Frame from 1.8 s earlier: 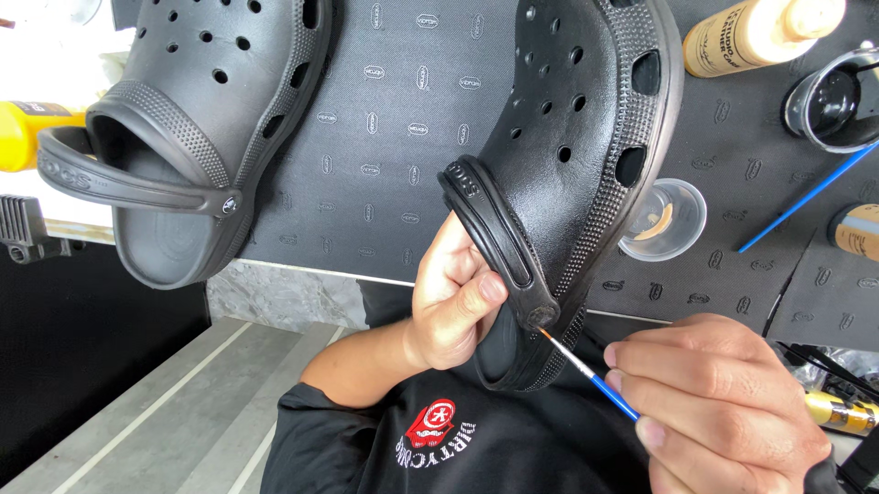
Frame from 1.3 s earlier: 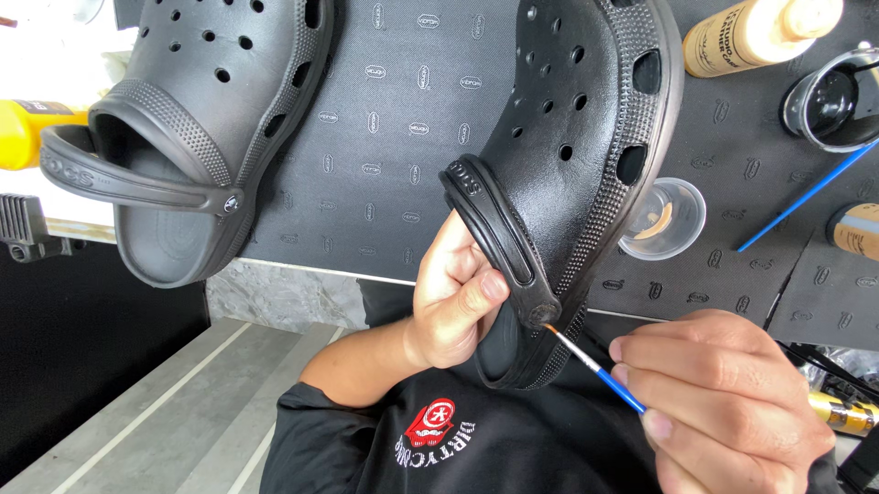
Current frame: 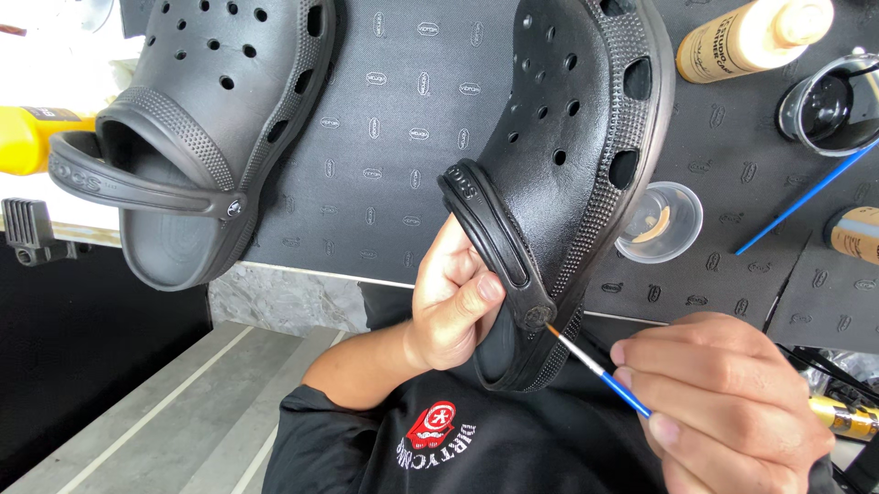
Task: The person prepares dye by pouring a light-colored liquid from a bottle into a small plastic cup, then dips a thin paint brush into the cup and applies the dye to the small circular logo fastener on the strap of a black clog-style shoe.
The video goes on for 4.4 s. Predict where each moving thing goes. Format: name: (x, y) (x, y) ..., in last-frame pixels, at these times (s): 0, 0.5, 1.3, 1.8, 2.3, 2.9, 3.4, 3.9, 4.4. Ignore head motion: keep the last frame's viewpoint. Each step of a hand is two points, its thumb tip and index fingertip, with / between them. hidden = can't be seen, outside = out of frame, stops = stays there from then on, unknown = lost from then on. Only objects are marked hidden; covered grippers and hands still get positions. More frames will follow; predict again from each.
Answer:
thin blue paint brush: (661, 423) (649, 425) (717, 335) (706, 346) (705, 351) (702, 354) (709, 350) (712, 351) (703, 359)
right hand: (634, 402)/(673, 413) (628, 405)/(660, 412) (778, 354)/(722, 317) (765, 373)/(713, 322) (755, 374)/(706, 328) (768, 373)/(702, 328) (771, 375)/(708, 327) (759, 374)/(706, 324) (745, 377)/(691, 333)

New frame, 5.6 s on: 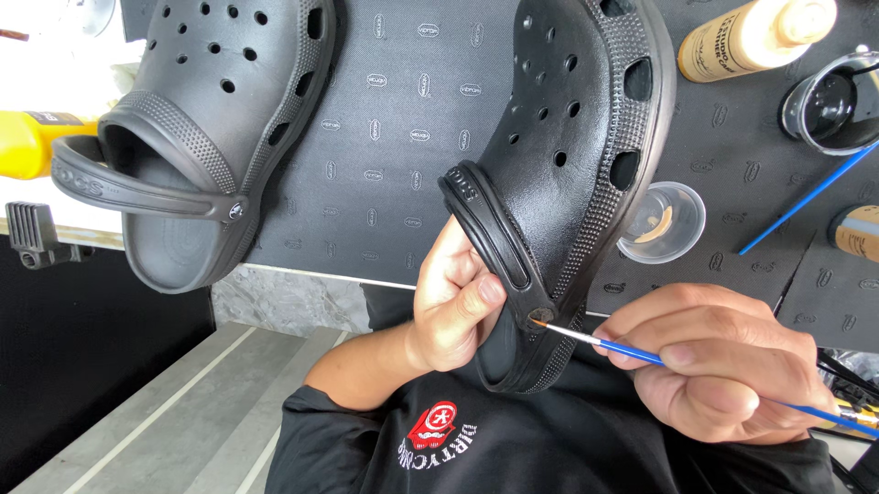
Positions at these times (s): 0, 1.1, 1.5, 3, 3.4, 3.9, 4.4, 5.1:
glossy black clog: (566, 177) (568, 176) (568, 175) (569, 176) (567, 175) (569, 175) (569, 173) (547, 177)
thin blue paint brush: (698, 373) (703, 377) (698, 376) (702, 374) (698, 376) (699, 377) (708, 373) (790, 370)
left hand: (492, 283)/(514, 214) (492, 284)/(514, 205) (493, 282)/(515, 210) (491, 286)/(515, 206) (493, 284)/(515, 206) (494, 283)/(515, 208) (494, 282)/(516, 204) (472, 272)/(496, 200)
right hand: (750, 399)/(692, 350) (756, 414)/(701, 354) (753, 413)/(696, 355) (758, 416)/(705, 355) (746, 414)/(696, 358) (753, 415)/(696, 356) (767, 413)/(713, 354) outside/(805, 344)

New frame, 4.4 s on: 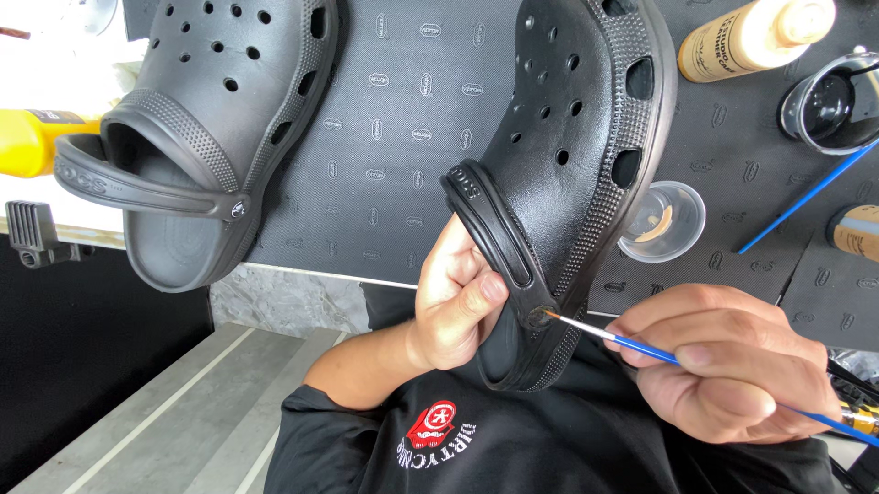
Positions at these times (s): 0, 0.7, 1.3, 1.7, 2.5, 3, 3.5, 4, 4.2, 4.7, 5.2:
glossy black clog: (567, 176) (546, 179) (544, 169) (550, 174) (552, 174) (551, 175) (548, 175) (539, 168) (537, 169) (545, 174) (557, 172)
thin blue paint brush: (706, 373) (789, 370) (689, 356) (688, 364) (692, 372) (691, 376) (792, 370) (859, 293) (768, 271) (828, 277) (724, 346)
left hand: (494, 283)/(515, 206) (472, 274)/(495, 202) (461, 271)/(492, 205) (470, 275)/(497, 210) (474, 276)/(502, 206) (475, 278)/(501, 203) (473, 274)/(499, 202) (483, 263)/(492, 194) (479, 272)/(487, 196) (487, 275)/(492, 190) (489, 279)/(505, 202)
right hand: (765, 412)/(711, 354) outside/(804, 344) (732, 386)/(693, 326) (743, 397)/(703, 341) (728, 396)/(707, 339) (716, 393)/(699, 342) (874, 419)/(797, 360) (833, 262)/(806, 260) (711, 218)/(729, 240) (774, 226)/(771, 245) (829, 381)/(744, 337)

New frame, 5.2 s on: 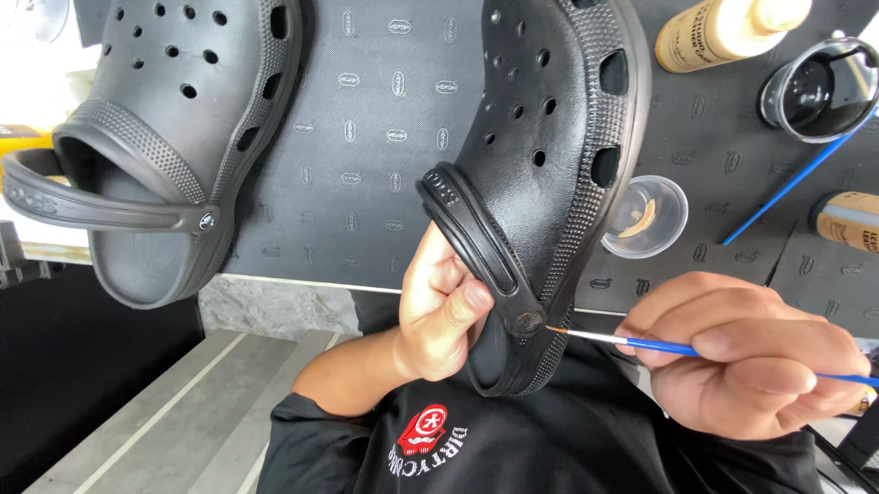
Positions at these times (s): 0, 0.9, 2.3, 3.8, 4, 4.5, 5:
thin blue paint brush: (720, 354) (708, 364) (707, 372) (706, 363) (701, 368) stops
left hand: (478, 291)/(492, 207) (487, 291)/(499, 212) (491, 288)/(505, 214) stops
right hand: (828, 391)/(740, 344) (800, 412)/(733, 356) (794, 419)/(720, 360) (776, 403)/(716, 347) (767, 401)/(706, 348) (778, 409)/(711, 355) (767, 405)/(703, 350)

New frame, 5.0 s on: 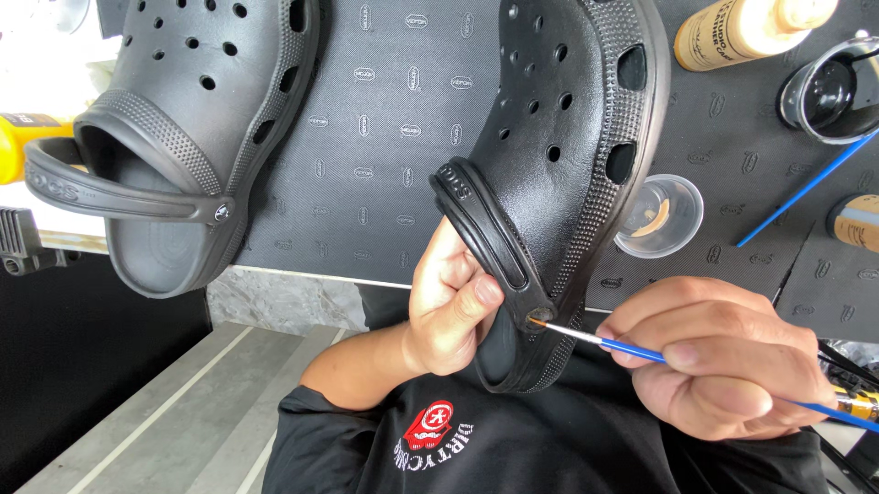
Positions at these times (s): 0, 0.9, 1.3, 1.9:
right hand: (763, 405)/(701, 349) (776, 403)/(715, 350) (768, 401)/(706, 350) (781, 409)/(713, 353)

